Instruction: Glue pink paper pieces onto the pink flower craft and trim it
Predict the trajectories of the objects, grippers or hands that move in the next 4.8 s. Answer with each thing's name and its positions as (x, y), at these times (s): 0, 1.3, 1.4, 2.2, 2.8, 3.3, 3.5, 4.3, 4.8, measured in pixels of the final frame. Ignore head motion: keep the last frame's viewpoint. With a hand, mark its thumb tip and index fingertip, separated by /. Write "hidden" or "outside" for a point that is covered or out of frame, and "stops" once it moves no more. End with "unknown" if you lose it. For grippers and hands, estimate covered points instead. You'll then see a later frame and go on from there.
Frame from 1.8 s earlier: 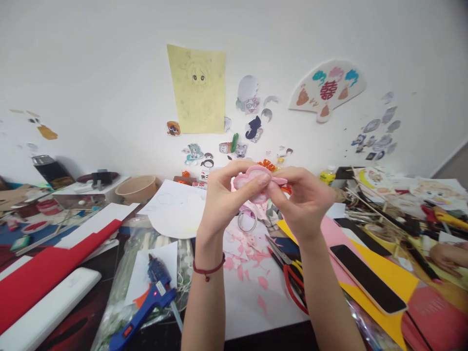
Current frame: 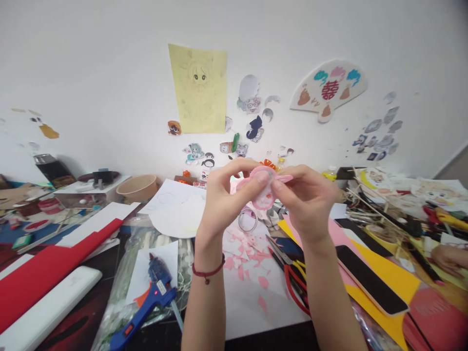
pink paper flower craft: (262, 186) (264, 181) (264, 179) (259, 174) (273, 178) (273, 167) (273, 166) (280, 169) (281, 169)
left hand: (271, 173)/(271, 178) (265, 176)/(264, 178) (265, 175)/(264, 178) (262, 172)/(260, 172) (258, 168)/(272, 161) (261, 169)/(270, 171) (261, 169)/(271, 171) (254, 169)/(276, 168) (253, 173)/(275, 168)
right hand: (271, 181)/(275, 184) (270, 179)/(275, 180) (272, 176)/(276, 176) (257, 180)/(259, 178) (261, 179)/(262, 176) (270, 171)/(270, 172) (270, 170)/(270, 170) (276, 171)/(274, 166) (278, 170)/(275, 165)

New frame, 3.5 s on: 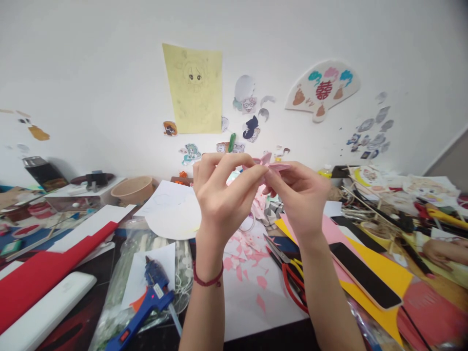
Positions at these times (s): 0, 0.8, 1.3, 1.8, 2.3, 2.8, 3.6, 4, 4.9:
pink paper flower craft: (269, 166) (276, 168) (277, 168) (274, 166) (270, 168) (265, 171) (260, 173) (257, 170) (255, 170)
left hand: (257, 169)/(267, 170) (250, 168)/(271, 167) (249, 172)/(271, 167) (248, 178)/(268, 170) (255, 175)/(265, 169) (250, 173)/(259, 172) (247, 174)/(255, 170) stops
right hand: (266, 170)/(266, 169) (272, 170)/(270, 166) (274, 170)/(271, 164) (276, 170)/(269, 161) (275, 169)/(270, 161) (271, 171)/(271, 158) (272, 174)/(258, 173) (266, 174)/(255, 171) (264, 174)/(257, 171)

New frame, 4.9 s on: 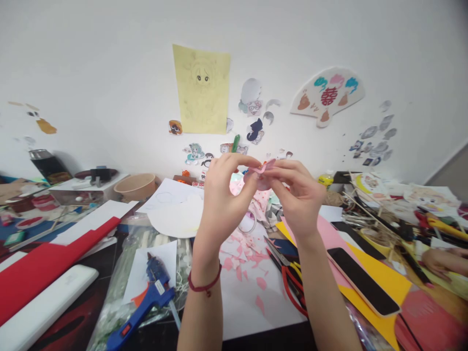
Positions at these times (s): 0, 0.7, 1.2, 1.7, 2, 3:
pink paper flower craft: (263, 173) (264, 173) (266, 174) (260, 172) (263, 173) (279, 183)
left hand: (255, 174)/(263, 169) (256, 173)/(261, 168) (257, 172)/(259, 174) (254, 174)/(255, 174) (257, 176)/(260, 177) (237, 122)/(254, 145)
right hand: (271, 177)/(265, 174) (270, 176)/(263, 171) (271, 178)/(264, 175) (261, 180)/(260, 174) (263, 178)/(264, 176) (280, 180)/(281, 183)

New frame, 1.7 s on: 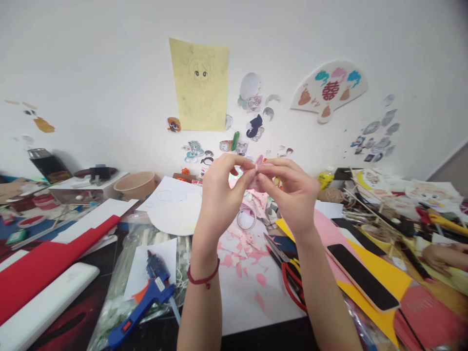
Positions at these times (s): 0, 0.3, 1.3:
pink paper flower craft: (258, 169) (262, 169) (278, 180)
left hand: (252, 171)/(254, 171) (255, 173)/(258, 173) (230, 114)/(249, 139)
right hand: (259, 177)/(258, 171) (261, 175)/(262, 173) (279, 176)/(280, 179)

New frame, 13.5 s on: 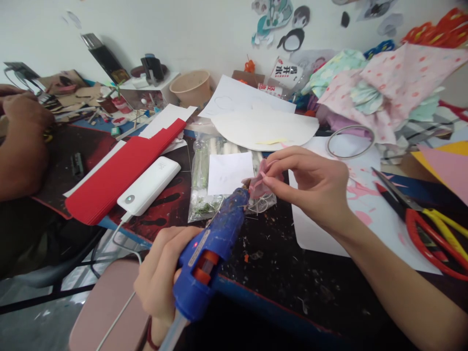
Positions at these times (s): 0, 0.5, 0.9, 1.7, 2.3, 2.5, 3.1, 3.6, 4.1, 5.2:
pink paper flower craft: (258, 184) (278, 169) (295, 158) (385, 118) hidden hidden hidden hidden hidden hidden
blue hot glue gun: (212, 248) (219, 201) (238, 188) (229, 193) stops
left hand: (181, 247)/(204, 238) (207, 225)/(210, 202) (237, 203)/(227, 185) (375, 142)/(351, 135) unknown
right hand: (266, 180)/(268, 181) (281, 162)/(286, 164) (297, 149)/(303, 147) unknown

